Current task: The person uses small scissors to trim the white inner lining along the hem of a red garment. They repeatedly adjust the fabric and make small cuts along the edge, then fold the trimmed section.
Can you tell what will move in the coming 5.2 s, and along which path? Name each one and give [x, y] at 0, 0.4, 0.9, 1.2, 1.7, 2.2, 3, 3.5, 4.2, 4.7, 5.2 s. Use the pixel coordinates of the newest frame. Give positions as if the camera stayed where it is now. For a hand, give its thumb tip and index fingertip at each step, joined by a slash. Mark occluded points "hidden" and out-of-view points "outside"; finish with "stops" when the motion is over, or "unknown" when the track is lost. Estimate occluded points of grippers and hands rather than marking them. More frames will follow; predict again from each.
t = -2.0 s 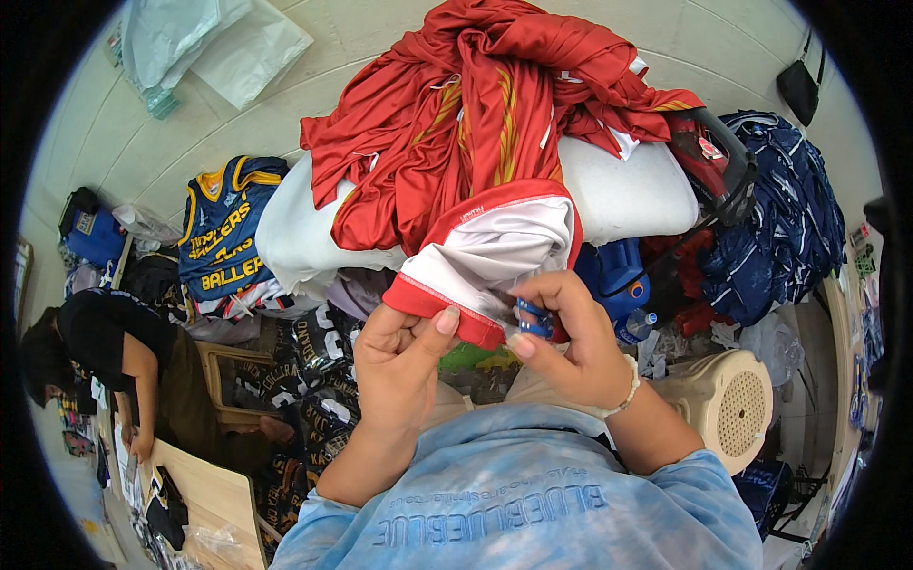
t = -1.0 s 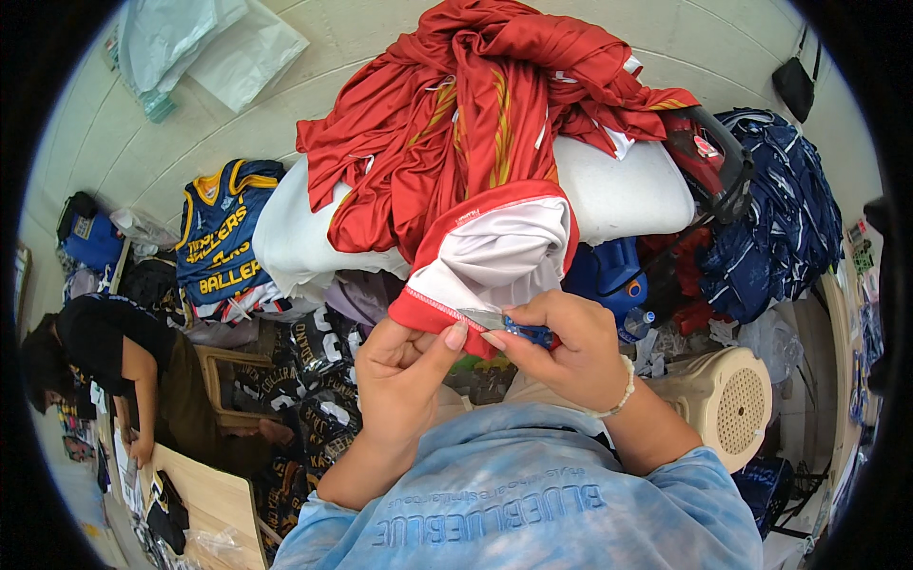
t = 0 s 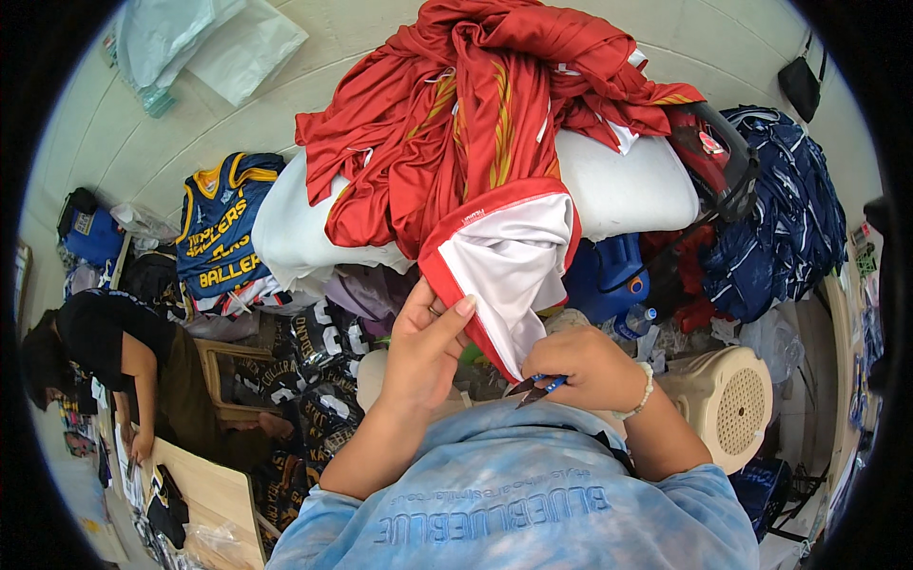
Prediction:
small blue thread scissors: [539, 385] [568, 385] [614, 246] [603, 233] [540, 321] [575, 290] [533, 323] [531, 325] [556, 316] [538, 325] [537, 321]
left hand: [468, 299]/[464, 260] [428, 268]/[456, 257] [429, 281]/[460, 263] [424, 281]/[456, 266] [419, 276]/[447, 249] [485, 289]/[473, 252] [487, 309]/[457, 246] [488, 317]/[456, 248] [478, 298]/[456, 244] [487, 311]/[467, 255] [496, 317]/[473, 259]
right hand: [540, 391]/[535, 377] [567, 394]/[568, 380] [583, 244]/[591, 220] [575, 232]/[575, 235] [501, 342]/[516, 327] [554, 316]/[570, 279] [520, 348]/[546, 313] [517, 347]/[539, 316] [540, 340]/[555, 319] [525, 349]/[545, 319] [527, 342]/[547, 319]

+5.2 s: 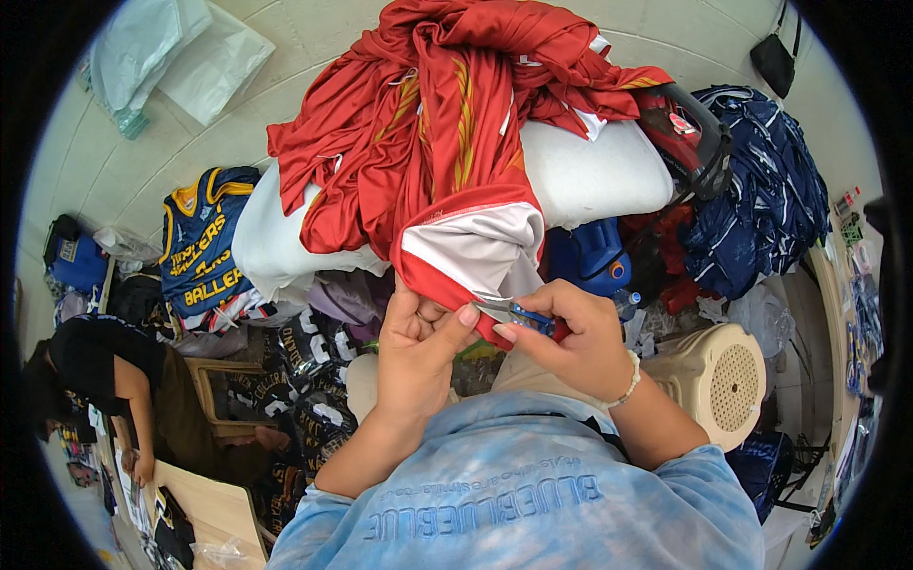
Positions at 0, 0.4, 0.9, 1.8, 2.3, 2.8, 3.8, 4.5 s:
small blue thread scissors: [512, 312] [517, 308] [534, 321] [516, 316] [519, 316] [530, 294] [541, 347] [529, 309]
left hand: [470, 311]/[444, 256] [472, 310]/[445, 256] [456, 291]/[415, 236] [470, 307]/[422, 248] [474, 311]/[425, 248] [479, 311]/[435, 252] [372, 251]/[409, 241] [465, 305]/[443, 250]
right hand: [504, 334]/[522, 309] [507, 328]/[526, 309] [511, 338]/[524, 313] [505, 339]/[527, 317] [506, 335]/[528, 317] [515, 312]/[528, 295] [523, 356]/[525, 344] [512, 341]/[536, 302]

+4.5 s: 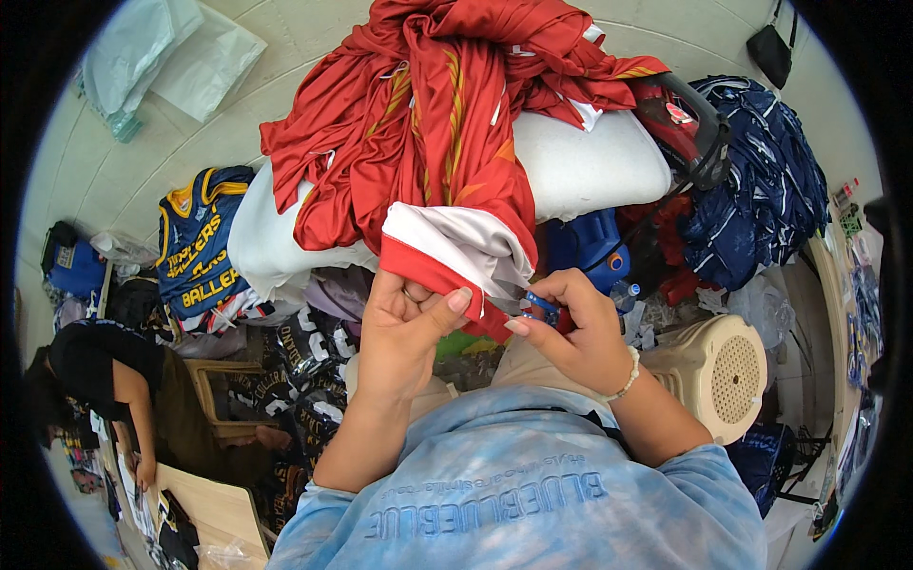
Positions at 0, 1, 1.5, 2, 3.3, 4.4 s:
left hand: [461, 299]/[437, 244] [472, 314]/[447, 257] [457, 298]/[445, 253] [462, 306]/[450, 258] [456, 301]/[452, 258] [454, 287]/[444, 239]
right hand: [510, 335]/[533, 295] [503, 328]/[517, 306] [504, 332]/[521, 301] [499, 341]/[521, 308] [499, 336]/[522, 305] [507, 331]/[523, 315]

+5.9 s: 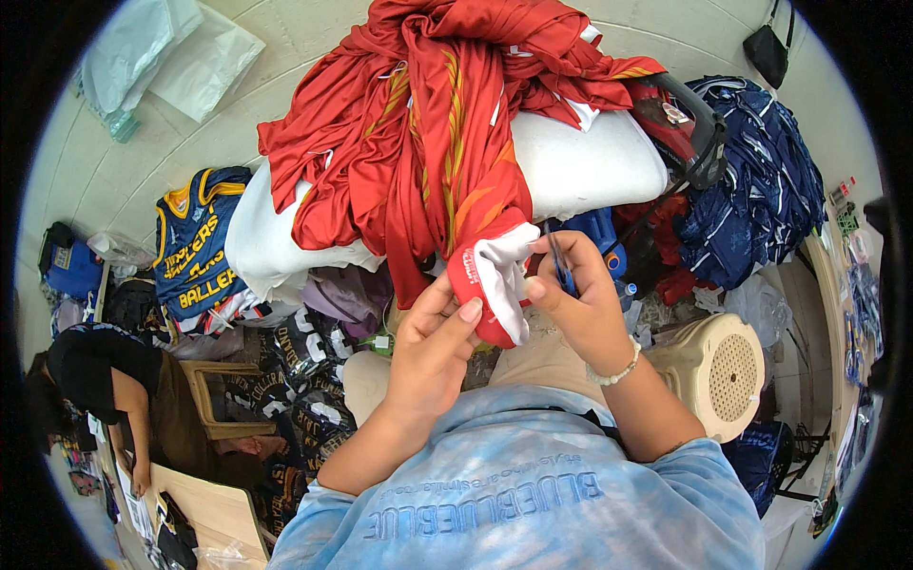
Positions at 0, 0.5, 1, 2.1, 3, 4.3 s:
small blue thread scissors: [561, 262] [554, 257] [547, 294] [536, 296] [544, 312] [562, 322]
left hand: [472, 298]/[476, 257] [472, 294]/[485, 281] [458, 278]/[467, 245] [479, 300]/[475, 252] [500, 302]/[460, 232] [469, 276]/[443, 227]
right hand: [529, 279]/[531, 253] [532, 263]/[526, 236] [522, 316]/[545, 279] [512, 316]/[534, 299] [526, 333]/[549, 302] [542, 332]/[557, 319]

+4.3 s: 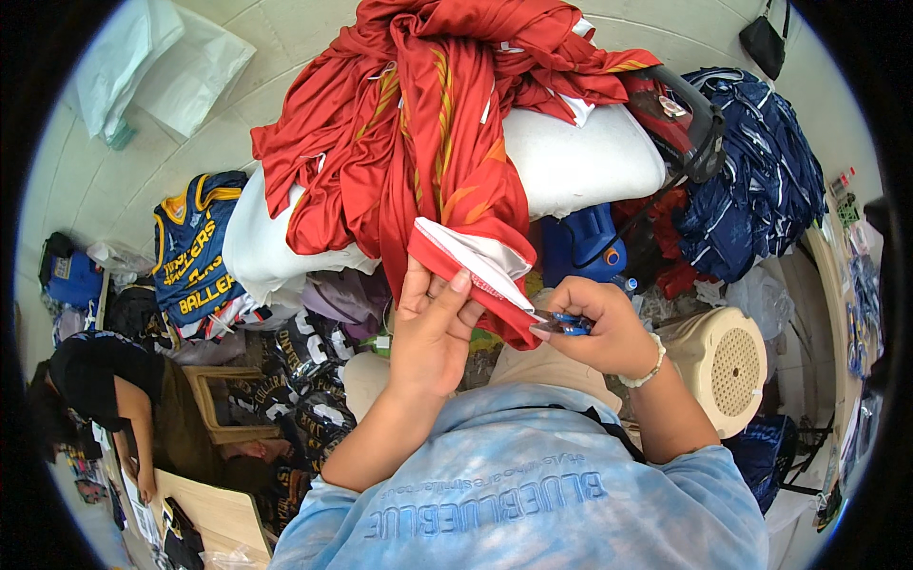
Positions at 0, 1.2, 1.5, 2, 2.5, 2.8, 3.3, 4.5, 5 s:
small blue thread scissors: [559, 322] [526, 304] [524, 304] [531, 305] [525, 307] [524, 303] [563, 254] [631, 241] [623, 219]
left hand: [463, 279]/[437, 229] [485, 302]/[451, 240] [489, 308]/[454, 243] [477, 287]/[447, 229] [481, 295]/[455, 238] [483, 299]/[456, 241] [434, 294]/[438, 267] [393, 303]/[393, 285] [404, 301]/[386, 276]
right hand: [539, 333]/[554, 320] [511, 323]/[529, 299] [510, 322]/[529, 298] [507, 321]/[526, 308] [509, 328]/[534, 295] [511, 323]/[532, 296] [534, 272]/[537, 245] [592, 255]/[594, 246] [575, 226]/[578, 225]

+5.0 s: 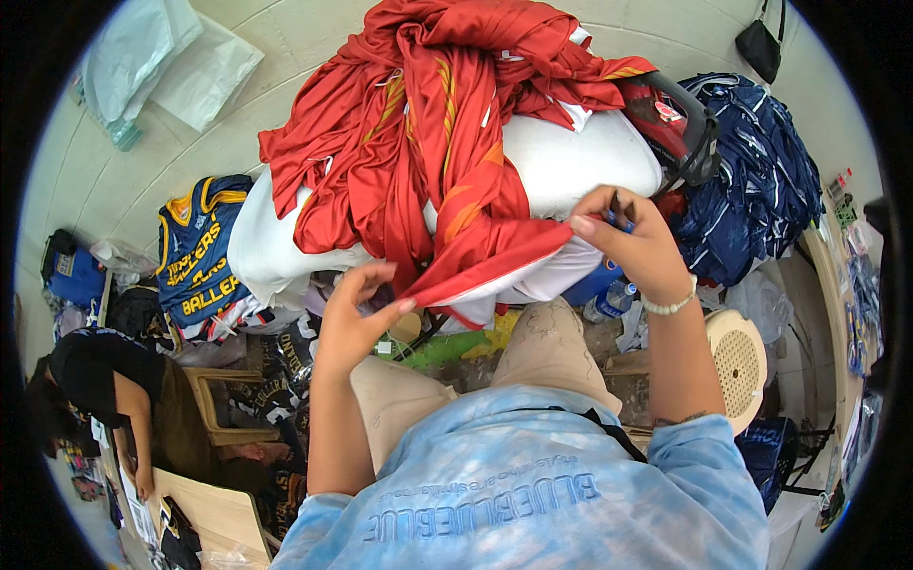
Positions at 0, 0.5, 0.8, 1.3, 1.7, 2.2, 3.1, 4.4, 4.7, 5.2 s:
red garment with white lining: [468, 202] [450, 203] [452, 180] stops
small blue thread scissors: [619, 217] [430, 129] [505, 271] [535, 277] [514, 292] stops
left hand: [407, 299]/[390, 276] [440, 231]/[470, 225] [410, 245]/[426, 221] [475, 283]/[458, 236] [473, 288]/[451, 235] [476, 294]/[453, 240] [470, 283]/[455, 235] [466, 281]/[451, 234] [473, 287]/[459, 238] [478, 292]/[464, 245]
right hand: [573, 223]/[576, 223] [420, 135]/[423, 114] [466, 281]/[484, 266] [512, 303]/[526, 276] [502, 319]/[521, 279] [499, 314]/[522, 283] [511, 311]/[527, 281] [512, 311]/[532, 287] [508, 315]/[524, 282] [508, 308]/[523, 285]

